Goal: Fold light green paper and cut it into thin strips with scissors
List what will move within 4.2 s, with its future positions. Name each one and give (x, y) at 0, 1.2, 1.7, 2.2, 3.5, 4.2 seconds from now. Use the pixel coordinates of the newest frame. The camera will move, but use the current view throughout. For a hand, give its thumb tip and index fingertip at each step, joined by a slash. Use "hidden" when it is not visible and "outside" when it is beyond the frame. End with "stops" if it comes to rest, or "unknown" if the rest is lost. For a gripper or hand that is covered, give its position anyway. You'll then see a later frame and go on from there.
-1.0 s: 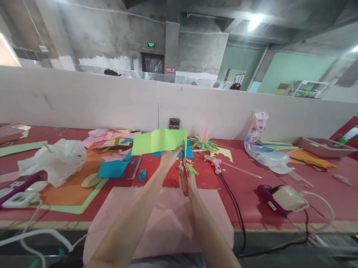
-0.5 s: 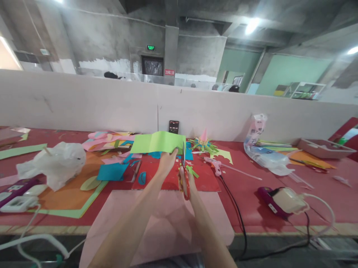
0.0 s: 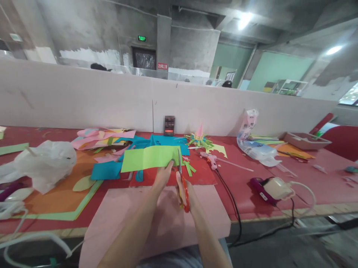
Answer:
light green paper sheet: (151, 157) (158, 159) (155, 160) (156, 160) (159, 160) (166, 160)
red-handled scissors: (183, 186) (183, 186) (180, 179) (181, 180) (185, 177) hidden
left hand: (173, 160)/(174, 158) (173, 161)/(173, 172) (170, 160)/(171, 166) (172, 161)/(172, 171) (175, 163)/(173, 172) (175, 164)/(174, 169)
right hand: (176, 176)/(178, 187) (177, 174)/(178, 187) (173, 169)/(173, 181) (177, 169)/(175, 182) (180, 167)/(181, 179) unknown

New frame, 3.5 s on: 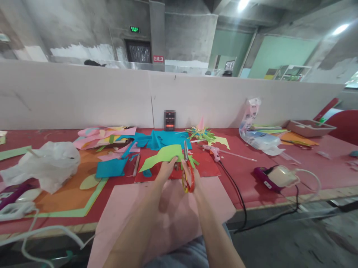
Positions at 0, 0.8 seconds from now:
light green paper sheet: (162, 156) (169, 155)

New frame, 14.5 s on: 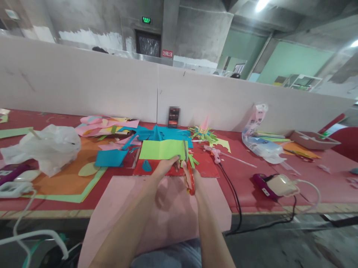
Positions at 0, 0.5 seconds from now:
light green paper sheet: (163, 150) (155, 147)
left hand: (180, 155)/(180, 167) (175, 150)/(175, 158)

